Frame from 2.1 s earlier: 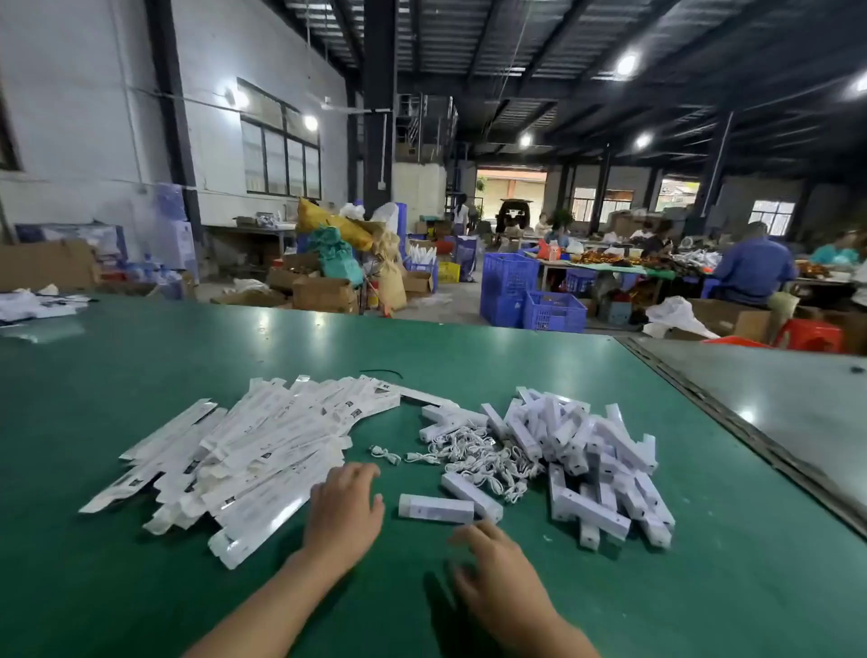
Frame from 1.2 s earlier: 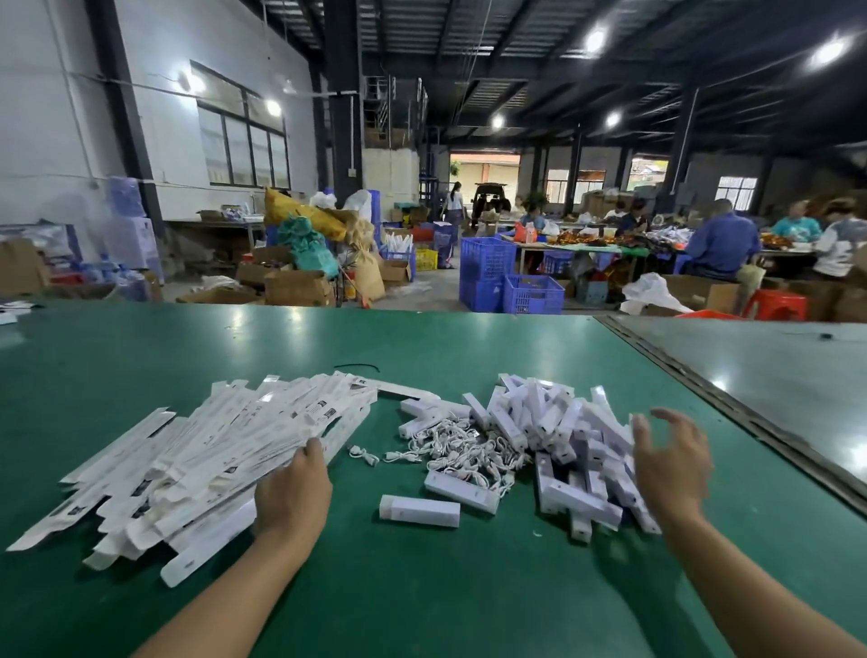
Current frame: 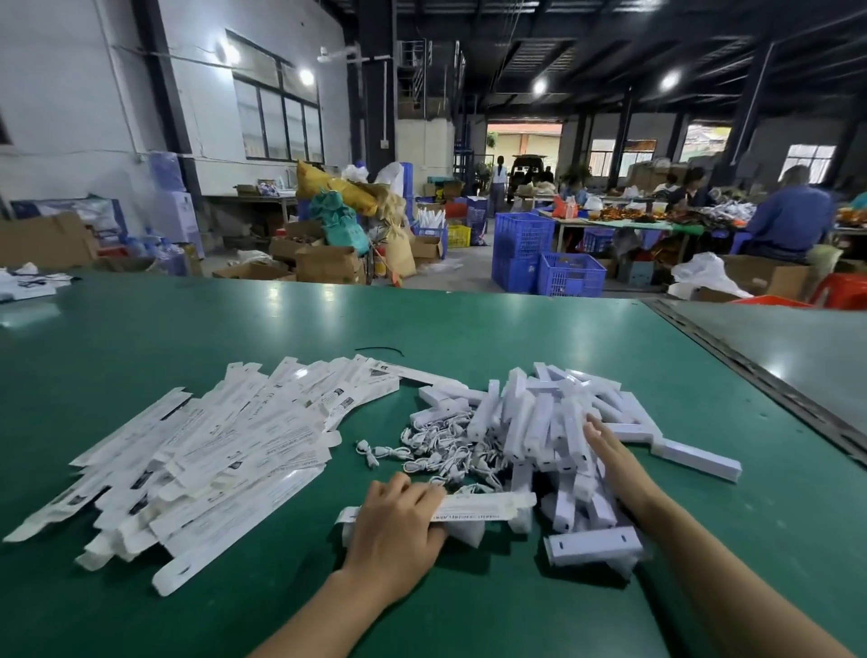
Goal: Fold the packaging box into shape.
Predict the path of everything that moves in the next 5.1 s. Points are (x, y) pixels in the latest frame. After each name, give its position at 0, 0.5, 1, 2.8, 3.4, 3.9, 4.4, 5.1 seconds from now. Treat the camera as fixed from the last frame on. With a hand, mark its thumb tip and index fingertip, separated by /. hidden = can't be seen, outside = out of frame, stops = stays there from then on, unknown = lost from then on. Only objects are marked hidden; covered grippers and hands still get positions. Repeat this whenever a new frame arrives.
white printed packaging box: (440, 510) (387, 503) (399, 442) (427, 500) (442, 481) (440, 521) (439, 485) (454, 465)
heap of white plastic light bars: (562, 445) (529, 441) (528, 437) (506, 442) (486, 434) stops
white plastic light bar: (696, 460) (696, 460) (676, 454) (590, 386) stops
left hand: (438, 528)/(440, 516) (391, 541)/(390, 514) (389, 486)/(385, 451) (412, 446)/(463, 477) unknown
right hand: (586, 425)/(584, 411) (556, 427)/(557, 417) (658, 396)/(677, 402) (480, 506)/(540, 458) (465, 537)/(480, 489) (456, 552)/(458, 559) (477, 521)/(471, 505) (483, 540)/(486, 532)

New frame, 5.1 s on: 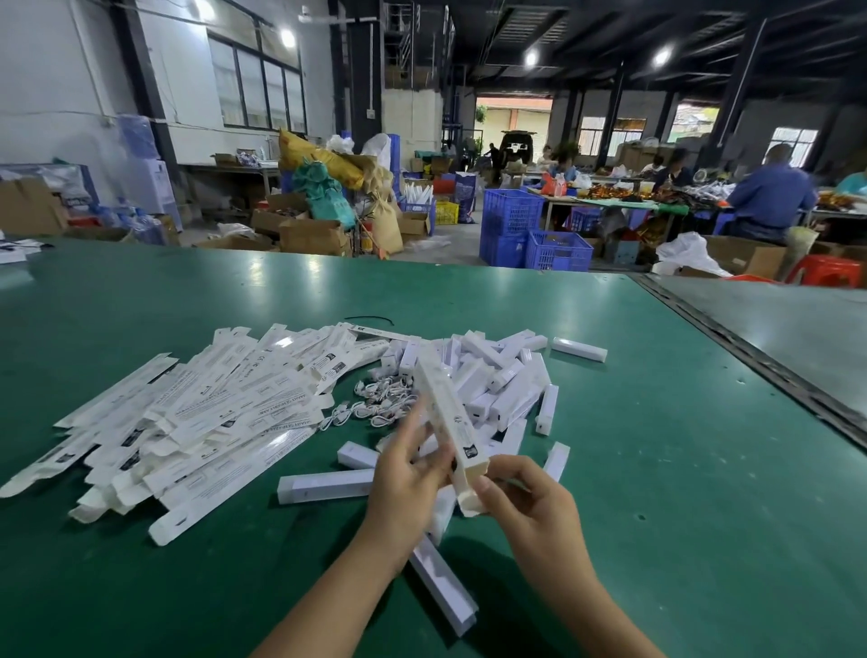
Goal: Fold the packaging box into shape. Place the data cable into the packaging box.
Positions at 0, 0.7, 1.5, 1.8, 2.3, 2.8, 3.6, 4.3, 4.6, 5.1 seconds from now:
white printed packaging box: (450, 418) (467, 426) (459, 429) (471, 428) (464, 432) (465, 419) (468, 436) (378, 424) (362, 425) (370, 422)
white plastic light bar: (554, 465) (554, 465) (554, 465) (554, 465) (554, 465) (554, 465) (554, 465) (549, 463) (465, 458) (464, 466)
left hand: (459, 446)/(430, 389) (496, 495)/(488, 436) (469, 458)/(474, 424) (484, 460)/(485, 429) (488, 478)/(477, 431) (498, 481)/(489, 437) (477, 462)/(486, 439) (389, 410)/(397, 417) (376, 407)/(383, 416) (391, 411)/(394, 416)
right hand: (477, 487)/(480, 480) (497, 492)/(513, 491) (486, 488)/(491, 480) (485, 488)/(480, 480) (499, 478)/(499, 472) (498, 481)/(501, 477) (488, 482)/(489, 441) (547, 480)/(546, 466) (485, 488)/(483, 472) (490, 483)/(483, 465)

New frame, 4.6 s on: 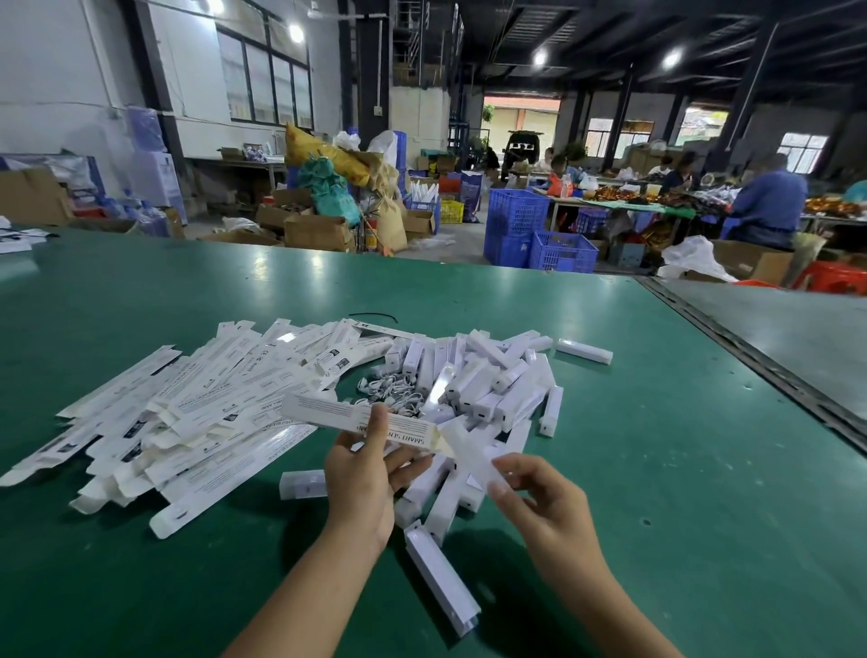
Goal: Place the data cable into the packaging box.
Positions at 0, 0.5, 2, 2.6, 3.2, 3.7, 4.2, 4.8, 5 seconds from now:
white printed packaging box: (366, 422) (375, 418) (281, 431) (290, 429) (296, 429) (340, 428) (363, 434) stops
coiled white data cable: hidden hidden hidden (383, 400) (394, 391) (476, 445) (511, 450) (476, 482) (480, 484)
left hand: (381, 404)/(387, 414) (396, 408)/(399, 414) (278, 398)/(282, 425) (293, 397)/(289, 418) (300, 395)/(289, 413) (346, 401)/(339, 411) (372, 408)/(360, 409) stops
right hand: (489, 488)/(488, 472) (494, 483)/(488, 465) (414, 408)/(401, 403) (407, 408)/(385, 401) (393, 376)/(396, 380) (467, 448)/(464, 433) (497, 454)/(489, 448) (475, 464)/(461, 459) (485, 466)/(473, 468)

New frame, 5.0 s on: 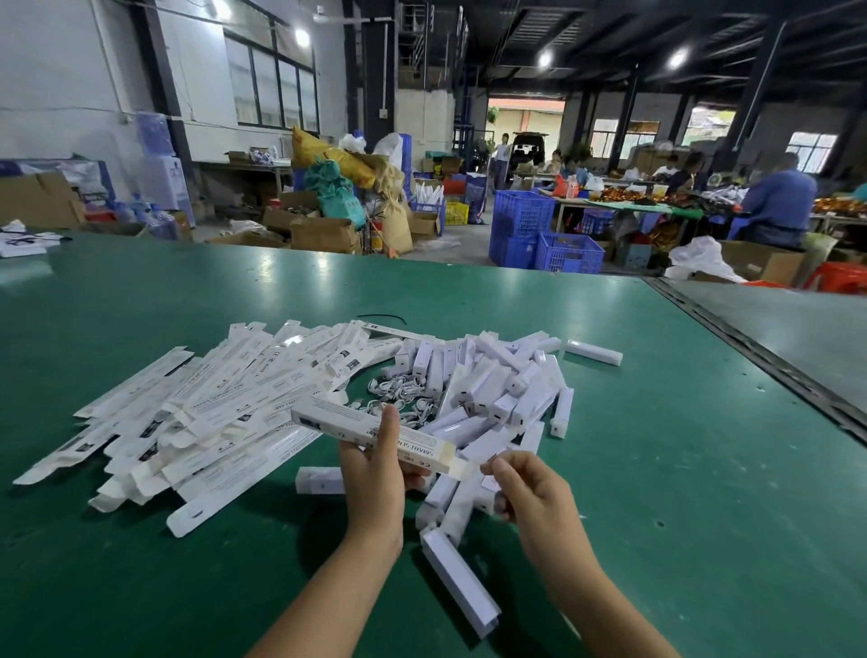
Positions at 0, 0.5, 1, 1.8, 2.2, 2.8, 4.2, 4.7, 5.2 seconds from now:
white printed packaging box: (377, 434) (380, 434) (442, 458) (466, 482) (474, 491) (415, 429) (422, 431) (437, 438) (463, 427)
coiled white data cable: (493, 484) (501, 491) (519, 477) (512, 474) (510, 472) (527, 440) hidden hidden hidden
left hand: (388, 410)/(373, 409) (396, 409)/(384, 410) (454, 432)/(469, 439) (483, 452)/(514, 472) (490, 462)/(516, 475) (433, 419)/(441, 426) (443, 420)/(440, 441) (465, 432)/(459, 444) (509, 472)/(482, 402)
right hand: (497, 466)/(485, 468) (499, 465)/(490, 472) (534, 449)/(525, 432) (496, 488)/(479, 452) (484, 489)/(494, 449) (526, 460)/(528, 437) (475, 493)/(485, 488) (491, 486)/(489, 484) (506, 464)/(506, 483)

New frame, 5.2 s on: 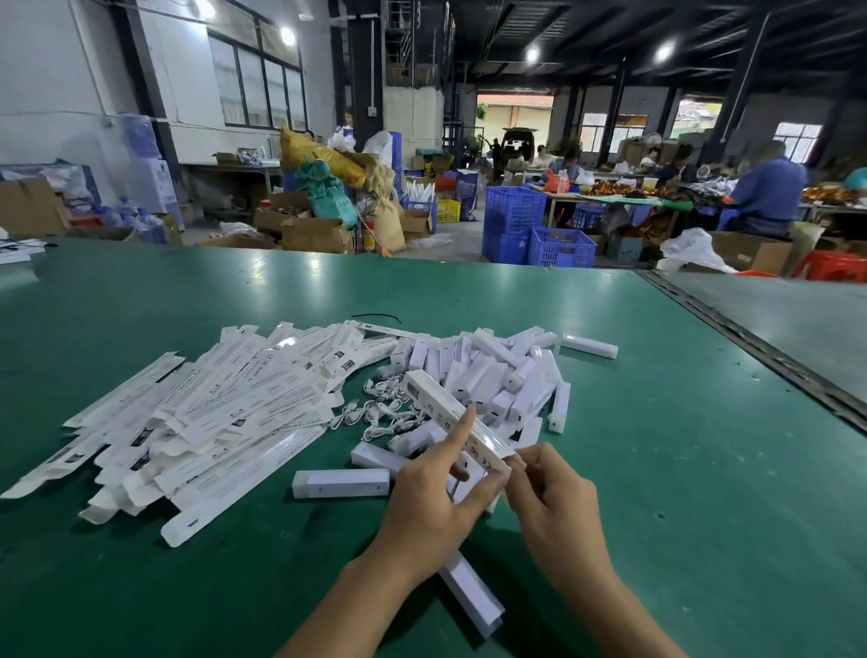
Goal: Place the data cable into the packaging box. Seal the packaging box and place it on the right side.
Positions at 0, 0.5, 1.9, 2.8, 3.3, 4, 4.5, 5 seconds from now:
white printed packaging box: (461, 426) (475, 418) (474, 422) (467, 427) (475, 421) (501, 420) (633, 422) (670, 454)
left hand: (508, 470)/(480, 401) (473, 456)/(488, 418) (461, 451)/(486, 430) (495, 468)/(491, 431) (490, 457)/(502, 444) (481, 473)/(509, 447) (308, 445)/(262, 404) (307, 451)/(282, 410)
right hand: (505, 462)/(506, 481) (497, 472)/(492, 463) (488, 467)/(490, 433) (491, 468)/(487, 463) (498, 462)/(478, 430) (484, 467)/(468, 476) (612, 435)/(592, 443) (552, 446)/(541, 444)

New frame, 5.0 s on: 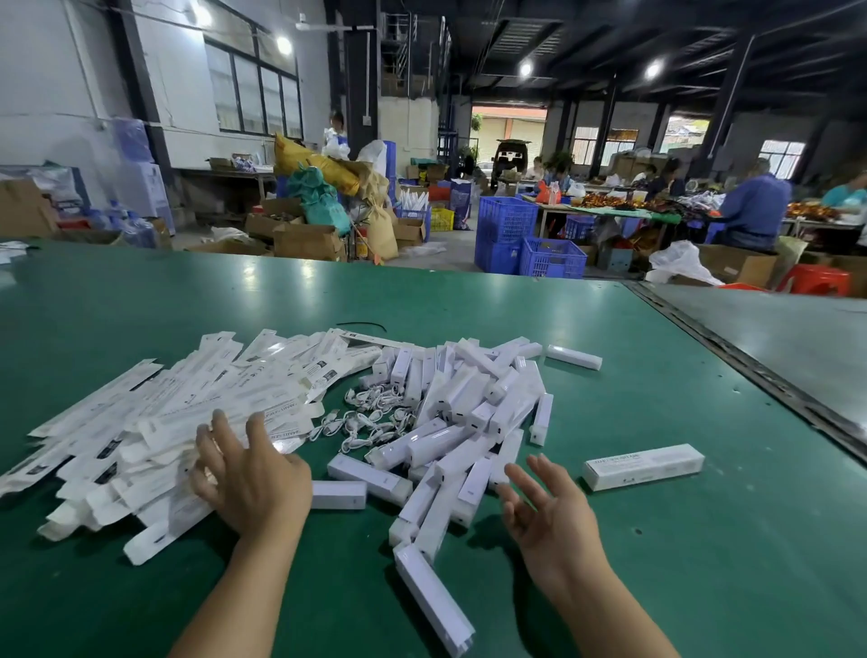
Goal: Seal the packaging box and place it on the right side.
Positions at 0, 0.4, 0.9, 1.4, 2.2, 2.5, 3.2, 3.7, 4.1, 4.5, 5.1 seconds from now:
white printed packaging box: (219, 417) (245, 420) (371, 339) (402, 438) (416, 468) (410, 470) (425, 428) (422, 429) (463, 437) (451, 444) (439, 451)
white plastic light bar: (325, 495) (293, 489) (276, 490) (287, 491) stops
left hand: (282, 463)/(257, 420) (264, 425)/(235, 397) (379, 352)/(389, 359) (368, 419)/(418, 411) (385, 429)/(392, 421) (385, 435)/(403, 427) (453, 462)/(424, 418) (458, 455)/(424, 411) (445, 453)/(467, 432) (455, 473)/(461, 439) (448, 474)/(444, 449)
right hand: (529, 460)/(519, 458) (506, 464)/(496, 459) (490, 470)/(484, 469) (435, 501)/(446, 475) (459, 481)/(460, 470) (455, 490)/(458, 482) (479, 461)/(468, 465) (441, 515)/(449, 481) (449, 500)/(458, 464) (462, 493)/(466, 454) (454, 509)/(458, 479)

